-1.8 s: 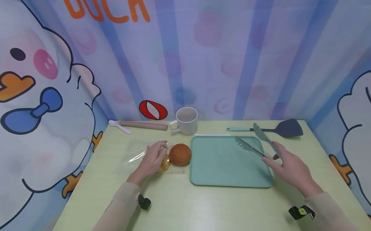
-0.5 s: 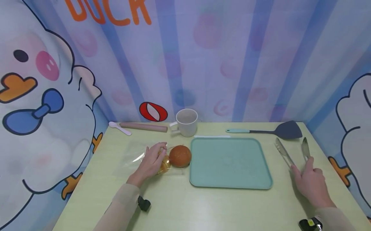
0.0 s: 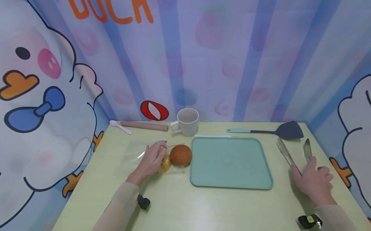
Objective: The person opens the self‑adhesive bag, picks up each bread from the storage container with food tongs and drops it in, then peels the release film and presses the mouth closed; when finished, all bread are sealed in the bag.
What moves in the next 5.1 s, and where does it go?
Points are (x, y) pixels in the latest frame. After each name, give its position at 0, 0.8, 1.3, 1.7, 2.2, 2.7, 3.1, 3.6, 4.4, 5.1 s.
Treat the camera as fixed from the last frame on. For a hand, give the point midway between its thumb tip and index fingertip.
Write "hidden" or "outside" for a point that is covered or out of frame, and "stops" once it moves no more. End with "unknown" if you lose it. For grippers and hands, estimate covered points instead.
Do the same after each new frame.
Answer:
metal food tongs: (298, 162) (303, 169) stops
clear self-adhesive plastic bag: (155, 159) (155, 159) (155, 159) (157, 160) (158, 161) (158, 161) (159, 162) (164, 166) (174, 168) (171, 163)
round brown bun: (181, 155) (181, 155) (181, 155) (181, 155) (181, 155) (181, 155) (182, 154) (183, 149) (180, 139) (173, 137)
golden ring-shaped bread: (165, 164) (165, 164) (165, 164) (165, 164) (165, 164) (165, 164) (164, 164) (168, 165) (178, 160) (173, 157)
left hand: (167, 146) (166, 145) (168, 144) (177, 140) (182, 139) (182, 139) (179, 139) (176, 136) (166, 133) (154, 131)
right hand: (293, 159) (209, 158) (178, 166) (177, 168) (177, 169) (177, 169) (179, 167) (183, 161) (191, 148) (189, 142)

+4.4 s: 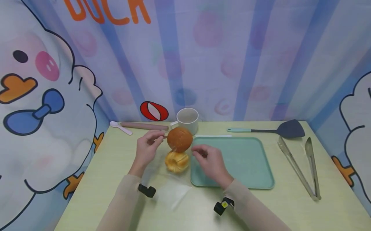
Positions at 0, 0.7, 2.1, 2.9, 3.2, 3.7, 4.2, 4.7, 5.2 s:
clear self-adhesive plastic bag: (174, 169) (170, 164) (168, 152) (168, 146) (168, 146) (167, 153) (170, 157) (171, 158) (171, 161)
round brown bun: (180, 139) (172, 137) (169, 143) (168, 146) (168, 149) (166, 155) (171, 159) stops
golden ring-shaped bread: (177, 161) (172, 157) (171, 159) (172, 162) (172, 164) (168, 175) (170, 177) stops
left hand: (165, 134) (154, 131) (147, 126) (142, 126) (140, 126) (145, 127) (150, 130) (157, 130) (161, 130)
right hand: (191, 149) (189, 142) (190, 125) (191, 121) (192, 121) (190, 124) (193, 129) (194, 126) (169, 137)

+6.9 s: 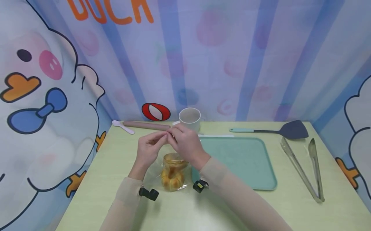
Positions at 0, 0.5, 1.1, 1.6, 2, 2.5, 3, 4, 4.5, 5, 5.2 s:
clear self-adhesive plastic bag: (173, 162) (173, 163) (173, 163) (173, 163) (174, 163) (174, 163) (170, 158) stops
thin clear release film strip: hidden hidden hidden hidden hidden hidden (180, 132) (221, 126) (235, 135) (235, 156) (235, 157)
left hand: (169, 133) (171, 134) (168, 133) (169, 133) (169, 133) (169, 132) (154, 128) (147, 128) stops
right hand: (169, 132) (172, 132) (178, 131) (169, 133) (170, 131) (173, 129) (190, 123) (245, 116) (256, 120) (245, 134) (246, 133)

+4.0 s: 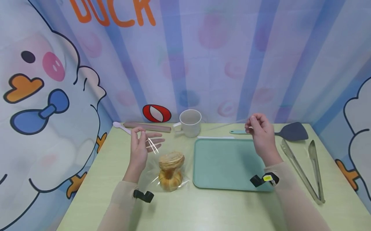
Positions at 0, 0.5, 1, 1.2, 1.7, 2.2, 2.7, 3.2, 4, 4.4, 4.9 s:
clear self-adhesive plastic bag: (169, 159) (168, 158) (169, 159) (169, 159) (169, 159) (170, 160) (172, 158) (172, 156) (175, 156) stops
round brown bun: (172, 160) (171, 159) (172, 159) (172, 159) (172, 158) (173, 159) (174, 159) (175, 157) (176, 155) stops
golden ring-shaped bread: (170, 180) (170, 178) (170, 177) (169, 177) (170, 177) (171, 177) (172, 176) (173, 174) (174, 171) stops
thin clear release film strip: (223, 126) (237, 135) (237, 157) (236, 157) (236, 157) (252, 152) stops
left hand: (148, 129) (147, 129) (148, 129) (149, 129) (149, 128) (150, 128) (152, 127) (150, 127) (155, 132) stops
right hand: (245, 118) (256, 121) (245, 135) (247, 134) (246, 133) (226, 122) (194, 134) (194, 135) (195, 132) stops

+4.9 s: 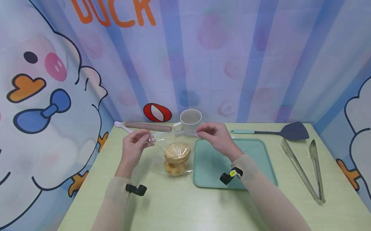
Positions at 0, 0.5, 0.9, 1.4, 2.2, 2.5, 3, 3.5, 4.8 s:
left hand: (153, 131) (152, 133) (150, 132) (154, 134) (156, 130) (160, 130) (159, 132) (156, 132) (151, 133)
right hand: (195, 131) (198, 132) (197, 133) (199, 136) (177, 134) (165, 136) (169, 141) (183, 141) (190, 138)

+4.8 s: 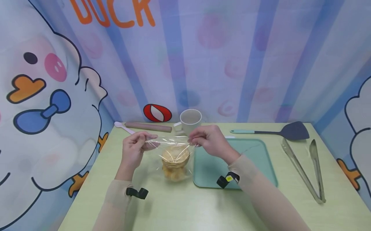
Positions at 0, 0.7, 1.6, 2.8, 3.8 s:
left hand: (151, 133) (149, 133) (160, 138) (167, 143) (161, 139)
right hand: (190, 138) (192, 135) (191, 128) (186, 142) (191, 147)

